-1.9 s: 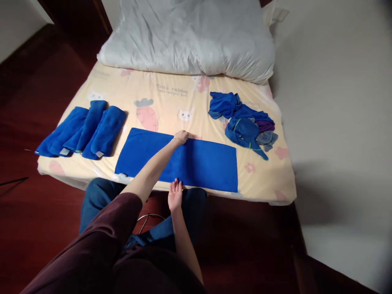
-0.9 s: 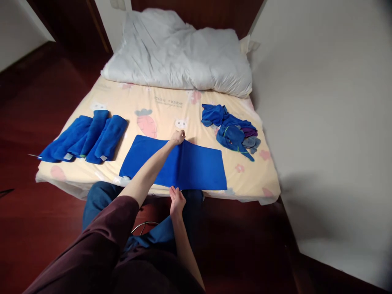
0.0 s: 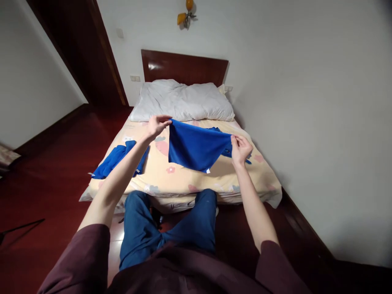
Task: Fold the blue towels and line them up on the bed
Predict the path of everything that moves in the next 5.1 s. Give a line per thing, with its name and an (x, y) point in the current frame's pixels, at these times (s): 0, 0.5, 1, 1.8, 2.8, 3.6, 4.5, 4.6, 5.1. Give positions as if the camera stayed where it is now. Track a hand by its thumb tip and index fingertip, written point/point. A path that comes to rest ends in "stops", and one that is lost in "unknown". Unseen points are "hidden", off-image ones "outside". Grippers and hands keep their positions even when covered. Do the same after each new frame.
blue towel: (196, 145) (188, 146) (182, 161) (181, 180) (178, 163) (178, 167) (178, 169) stops
left hand: (173, 122)/(172, 118) (158, 124)/(155, 121) (150, 148)/(151, 147) (157, 160)/(155, 160) (159, 179)/(159, 179) (157, 183)/(156, 185) (162, 150)/(161, 151) (162, 150)/(161, 151) (186, 150)/(187, 150)
right hand: (232, 136)/(233, 135) (221, 129)/(222, 127) (217, 152)/(218, 152) (212, 161)/(213, 159) (195, 181)/(193, 181) (194, 181)/(199, 185) stops

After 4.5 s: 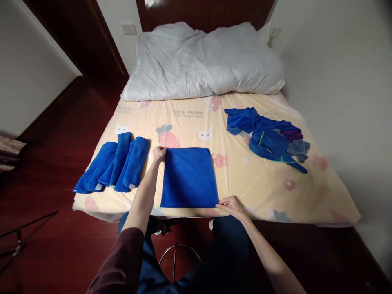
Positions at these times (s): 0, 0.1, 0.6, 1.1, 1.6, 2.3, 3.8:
left hand: (166, 148)/(165, 149) (166, 148)/(165, 149) (202, 149)/(203, 148) (209, 146)/(209, 146) (184, 153)/(183, 146) (179, 160)/(177, 150) (179, 216)/(183, 203)
right hand: (216, 204)/(218, 207) (216, 204)/(218, 206) (216, 203)/(219, 207) (218, 202)/(223, 208) (219, 199)/(228, 209) (201, 159)/(200, 152) (191, 214)/(190, 200)

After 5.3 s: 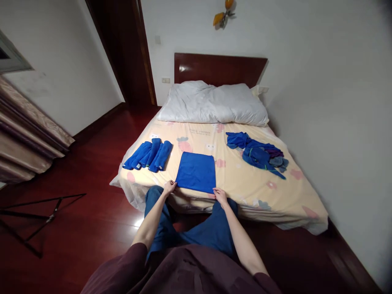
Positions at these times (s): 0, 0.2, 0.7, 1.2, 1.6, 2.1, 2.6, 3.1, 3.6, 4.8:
left hand: (178, 182)/(175, 185) (175, 186)/(173, 186) (176, 190)/(177, 185) (175, 186)/(181, 185) (173, 186)/(180, 184) (175, 185)/(178, 183) (176, 181)/(176, 183) stops

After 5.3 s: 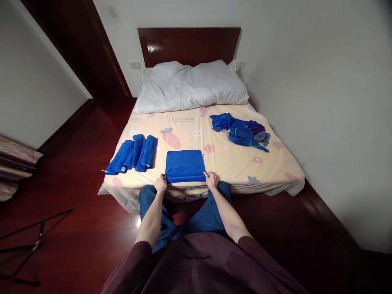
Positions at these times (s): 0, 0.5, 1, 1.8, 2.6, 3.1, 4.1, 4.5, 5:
left hand: (165, 175)/(164, 177) (166, 175)/(165, 176) (173, 182)/(175, 174) (167, 181)/(174, 176) (164, 181)/(165, 179) (165, 179)/(164, 178) (169, 184)/(172, 175) (164, 187)/(172, 180) (164, 186)/(169, 180)
right hand: (205, 172)/(206, 174) (204, 172)/(206, 175) (198, 179)/(197, 171) (203, 181)/(196, 175) (205, 178)/(203, 179) (203, 176)/(204, 179) (200, 182)/(197, 174) (205, 184)/(198, 177) (206, 184)/(200, 178)

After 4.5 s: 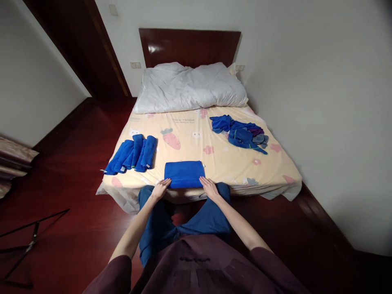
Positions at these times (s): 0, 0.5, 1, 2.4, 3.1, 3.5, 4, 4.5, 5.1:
left hand: (164, 187)/(172, 180) (164, 186)/(169, 180) (165, 181)/(166, 180) (166, 180)/(164, 178) (164, 182)/(166, 178) (167, 183)/(169, 176) (165, 185)/(170, 176) (164, 189)/(169, 180) (163, 183)/(165, 178)

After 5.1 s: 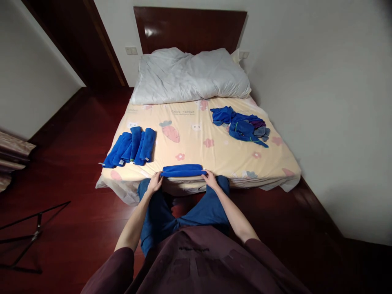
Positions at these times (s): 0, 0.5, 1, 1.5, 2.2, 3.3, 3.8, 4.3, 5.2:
blue towel: (183, 171) (182, 172) (182, 172) (182, 171) (183, 170) (181, 171) (182, 170) (185, 171) (155, 149)
left hand: (163, 176)/(164, 172) (163, 175)/(163, 171) (163, 174)/(162, 169) (163, 172)/(161, 167) (180, 177)/(180, 167) (175, 171)/(173, 176) unknown
right hand: (202, 175)/(200, 170) (202, 173)/(202, 172) (202, 169)/(202, 171) (200, 168)/(201, 169) (183, 174)/(182, 166) (197, 172)/(194, 168) (197, 172)/(195, 171) (198, 174)/(196, 168) (152, 161)/(156, 156)

